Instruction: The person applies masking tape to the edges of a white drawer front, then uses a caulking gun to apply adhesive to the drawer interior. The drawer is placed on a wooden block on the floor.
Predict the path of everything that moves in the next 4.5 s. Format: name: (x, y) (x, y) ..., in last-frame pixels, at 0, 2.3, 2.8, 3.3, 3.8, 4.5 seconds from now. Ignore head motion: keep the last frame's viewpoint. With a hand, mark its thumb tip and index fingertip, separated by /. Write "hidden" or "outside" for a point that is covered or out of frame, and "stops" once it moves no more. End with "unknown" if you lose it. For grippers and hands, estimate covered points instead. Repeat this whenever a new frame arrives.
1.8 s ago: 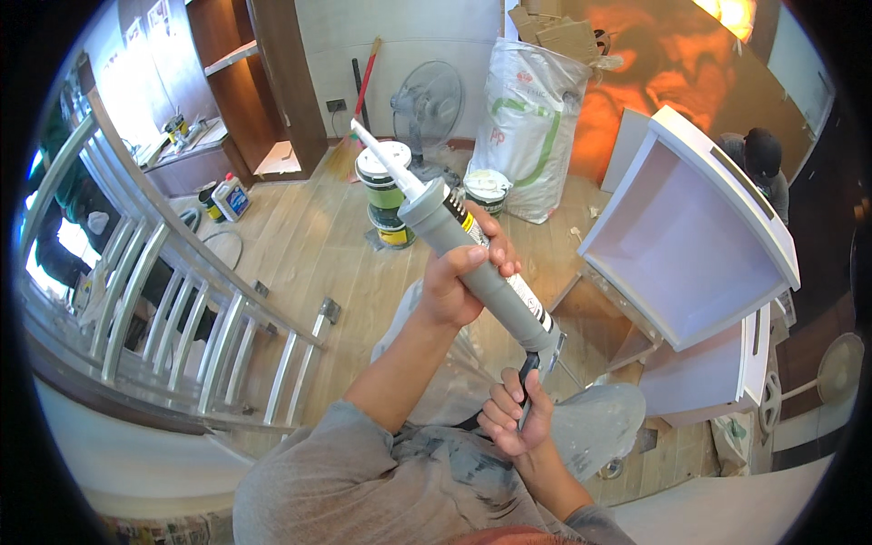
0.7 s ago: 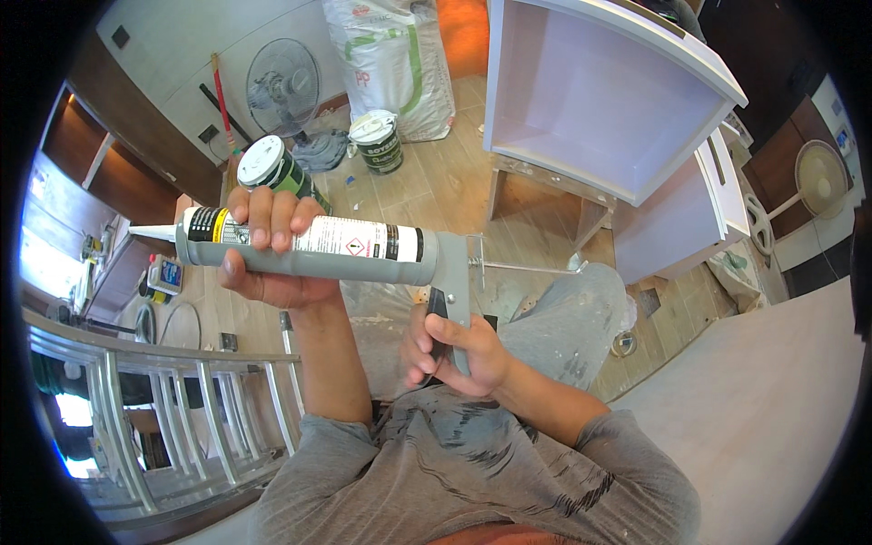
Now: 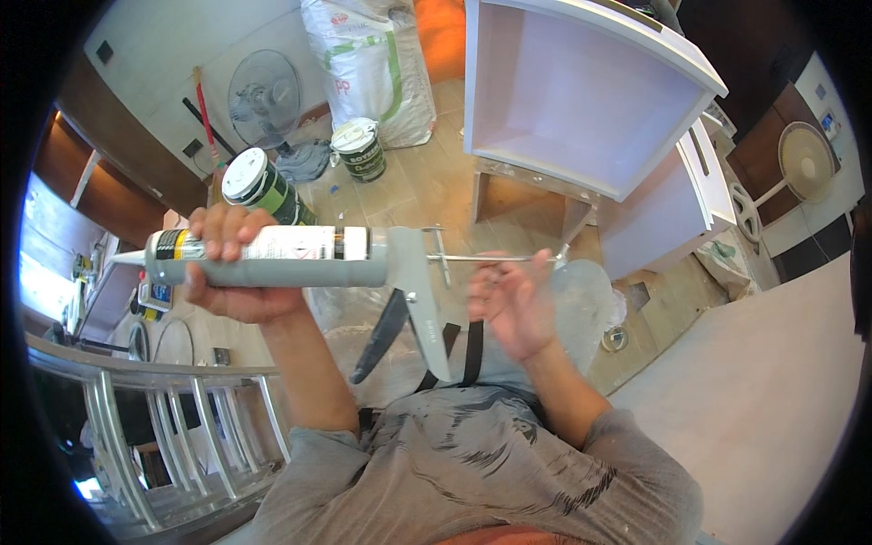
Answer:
grey caulking gun with white cartridge: (300, 256) (314, 272) (333, 203) (362, 187) (378, 174) (420, 146)
left hand: (192, 279)/(194, 238) (241, 283)/(243, 240) (364, 183)/(340, 176) (377, 181)/(367, 175) (392, 168)/(371, 159) (439, 140)/(429, 110)
right hand: (547, 251)/(484, 258) (440, 322)/(436, 354) (459, 238)/(455, 221) (378, 224)/(367, 141) (403, 173)/(397, 107) (492, 46)/(497, 24)

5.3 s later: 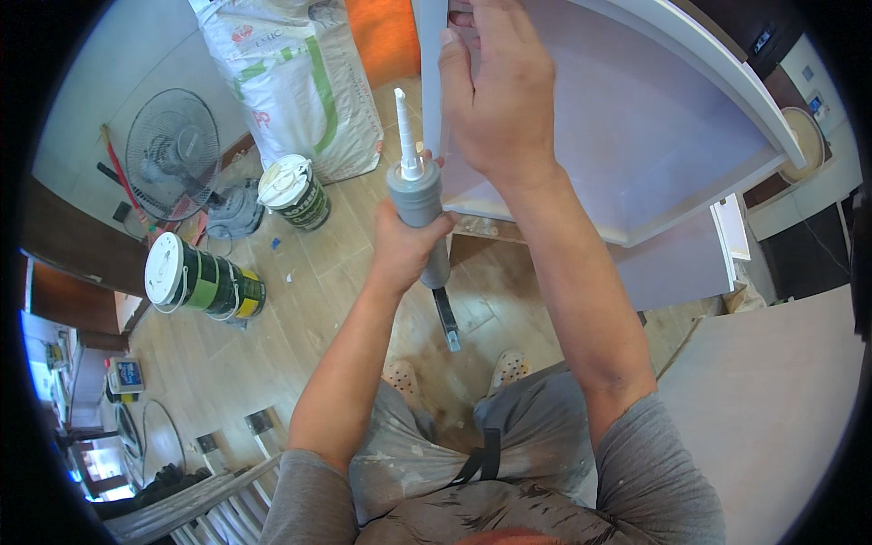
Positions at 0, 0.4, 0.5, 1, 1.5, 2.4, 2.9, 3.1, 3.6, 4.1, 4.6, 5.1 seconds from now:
grey caulking gun with white cartridge: (424, 218) (419, 205) (423, 203) (420, 196) (419, 197) (415, 195) (364, 224) (297, 239) (224, 309) (253, 311) (321, 314) (336, 305)
crumpled white rag: (612, 350) (612, 350) (612, 350) (612, 350) (612, 350) (612, 350) (612, 350) (612, 350) (597, 335) (604, 344) (627, 339) hidden
left hand: (454, 216)/(436, 170) (447, 198)/(429, 179) (450, 198)/(429, 164) (447, 187)/(433, 168) (445, 195)/(424, 145) (440, 194)/(421, 147) (358, 183)/(337, 147) (294, 206)/(275, 171) (219, 283)/(202, 255) (259, 286)/(231, 249) (339, 292)/(317, 260) (350, 281)/(329, 264)
right hand: (462, 36)/outside (454, 39)/outside (455, 37)/outside (461, 42)/outside (472, 48)/outside (474, 46)/outside (629, 176)/(612, 120) (659, 284)/(654, 262) (589, 355)/(594, 348) (604, 356)/(611, 359) (626, 361)/(631, 360) (609, 378)/(611, 372)

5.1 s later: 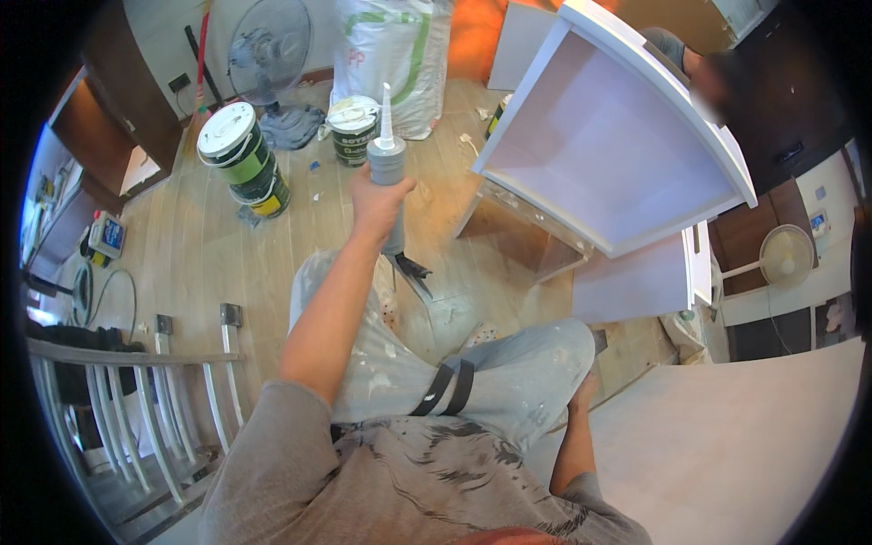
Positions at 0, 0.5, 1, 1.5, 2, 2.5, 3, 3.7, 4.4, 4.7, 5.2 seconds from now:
grey caulking gun with white cartridge: (390, 198) (408, 191) (381, 182) (399, 193) (415, 195) (461, 232) (820, 384) (794, 354) (679, 289) (558, 305) (683, 385)
left hand: (412, 181)/(397, 167) (433, 189)/(415, 165) (378, 159)/(373, 116) (299, 154)/(333, 108) (319, 154)/(358, 109) (309, 157)/(383, 148) (635, 484)/(665, 430) outside/(644, 535) (532, 245)/(534, 238) (512, 193)/(539, 207) (681, 347)/(694, 250)
right hand: (569, 367)/(571, 365) (590, 332)/(593, 337) (485, 269)/(474, 285) (490, 257)/(399, 241) (489, 255)/(431, 251) (555, 284)/(472, 272) (744, 416)/(708, 323) (684, 400)/(668, 273) (691, 416)/(646, 329) (542, 371)/(575, 323) (593, 453)/(650, 354)

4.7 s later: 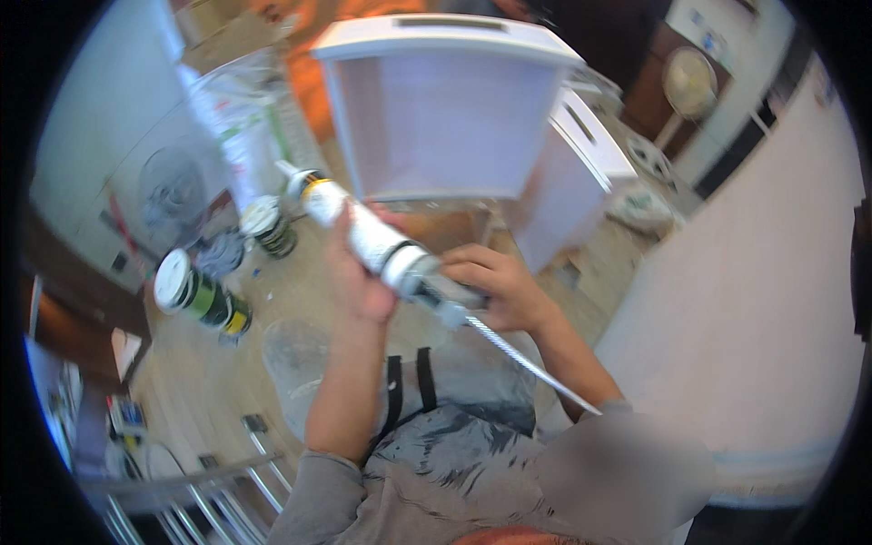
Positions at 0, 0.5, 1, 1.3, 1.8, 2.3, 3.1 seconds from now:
grey caulking gun with white cartridge: (388, 255) (480, 242) (625, 282) (591, 325) (577, 340) (582, 335) (582, 335)
left hand: (333, 206)/(364, 201) (442, 216)/(443, 144) (532, 265)/(532, 219) (267, 302)/(264, 297) (232, 345)/(236, 345) (290, 348)/(290, 340) (314, 316)/(326, 306)
right hand: (455, 316)/(448, 263) (497, 353)/(499, 243) (594, 292)/(609, 292) (572, 335)/(583, 344) (560, 343)/(572, 357) (533, 301)/(531, 301) (490, 288)/(480, 275)

